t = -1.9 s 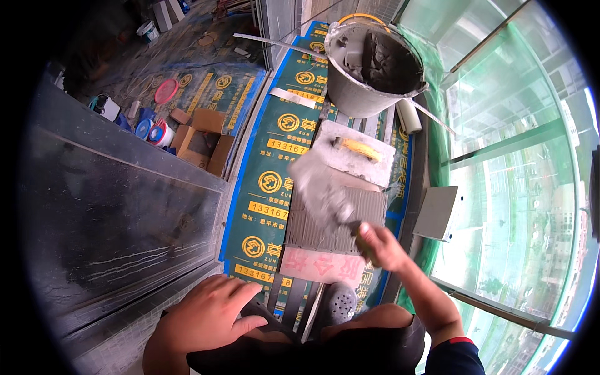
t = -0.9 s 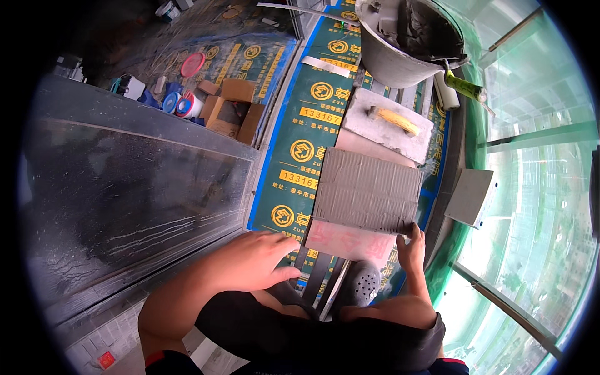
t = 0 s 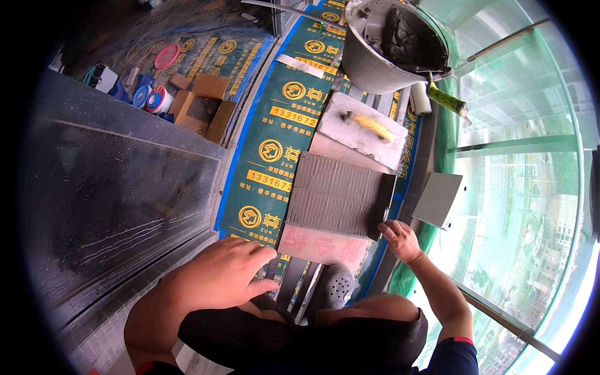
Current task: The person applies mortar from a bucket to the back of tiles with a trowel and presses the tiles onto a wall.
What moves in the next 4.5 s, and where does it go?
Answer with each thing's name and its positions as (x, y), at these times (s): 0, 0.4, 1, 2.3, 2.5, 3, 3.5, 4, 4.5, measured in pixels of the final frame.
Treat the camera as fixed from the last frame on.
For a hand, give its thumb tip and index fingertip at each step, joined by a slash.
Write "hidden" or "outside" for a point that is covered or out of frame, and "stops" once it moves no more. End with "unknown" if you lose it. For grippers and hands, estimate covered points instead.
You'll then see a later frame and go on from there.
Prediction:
paper-faced tile sheet with mortared back: (339, 196) (340, 195) (318, 194) hidden hidden hidden hidden hidden hidden
left hand: (275, 290)/(270, 258) (277, 289)/(276, 256) (329, 299)/(314, 269) unknown
right hand: (389, 235)/(382, 226) (393, 214)/(388, 209) (377, 226)/(374, 222) unknown

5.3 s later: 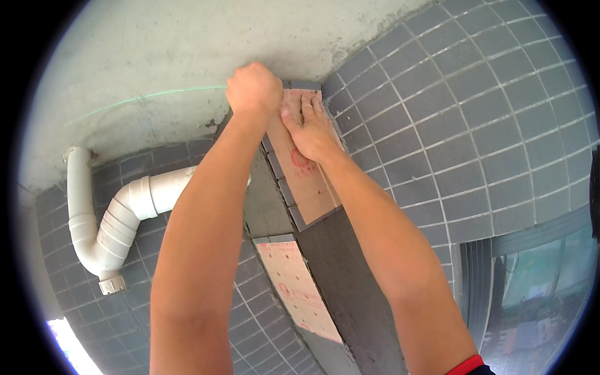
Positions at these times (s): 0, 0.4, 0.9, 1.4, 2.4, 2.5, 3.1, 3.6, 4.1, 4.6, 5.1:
left hand: (266, 87)/(263, 89) (260, 87)/(253, 88) (265, 91)/(257, 88) (262, 85)/(255, 82) (295, 118)/(276, 96) (295, 118)/(276, 96) (297, 120)/(277, 96) (295, 124)/(276, 97) (294, 123)/(278, 94) (293, 123)/(278, 94) (288, 122)/(275, 95)

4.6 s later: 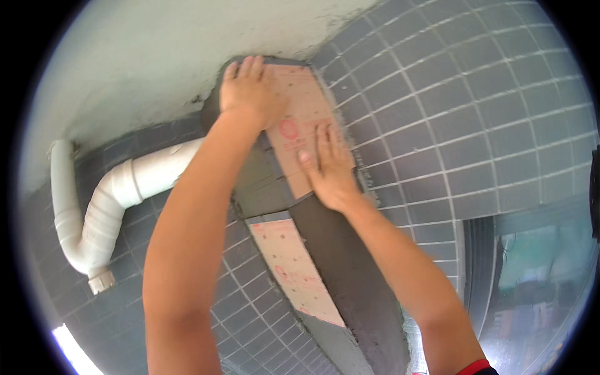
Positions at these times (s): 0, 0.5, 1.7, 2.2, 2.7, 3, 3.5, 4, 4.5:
left hand: (285, 94)/(268, 64) (280, 93)/(265, 66) (273, 73)/(264, 67) (263, 79)/(261, 68) (262, 81)/(261, 67) (265, 79)/(265, 68) (267, 82)/(263, 65) (266, 91)/(260, 61) (300, 153)/(279, 93)
right hand: (302, 156)/(327, 127) (307, 182)/(332, 154) (286, 71)/(300, 61) (269, 81)/(279, 64) (273, 118)/(288, 95) (277, 137)/(296, 110) (313, 156)/(322, 136) (292, 101)/(303, 84) (301, 104)/(308, 84)

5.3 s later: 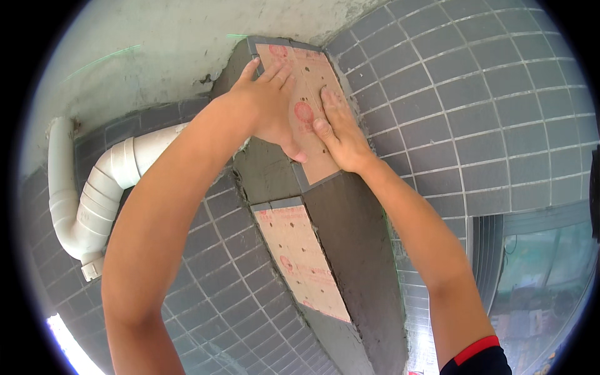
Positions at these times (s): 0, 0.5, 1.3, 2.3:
left hand: (296, 162)/(288, 77) (295, 100)/(283, 70) (280, 74)/(273, 54) outside
right hand: (318, 121)/(327, 94) (321, 129)/(332, 101) (286, 66)/(295, 52) (265, 38)/(279, 38)

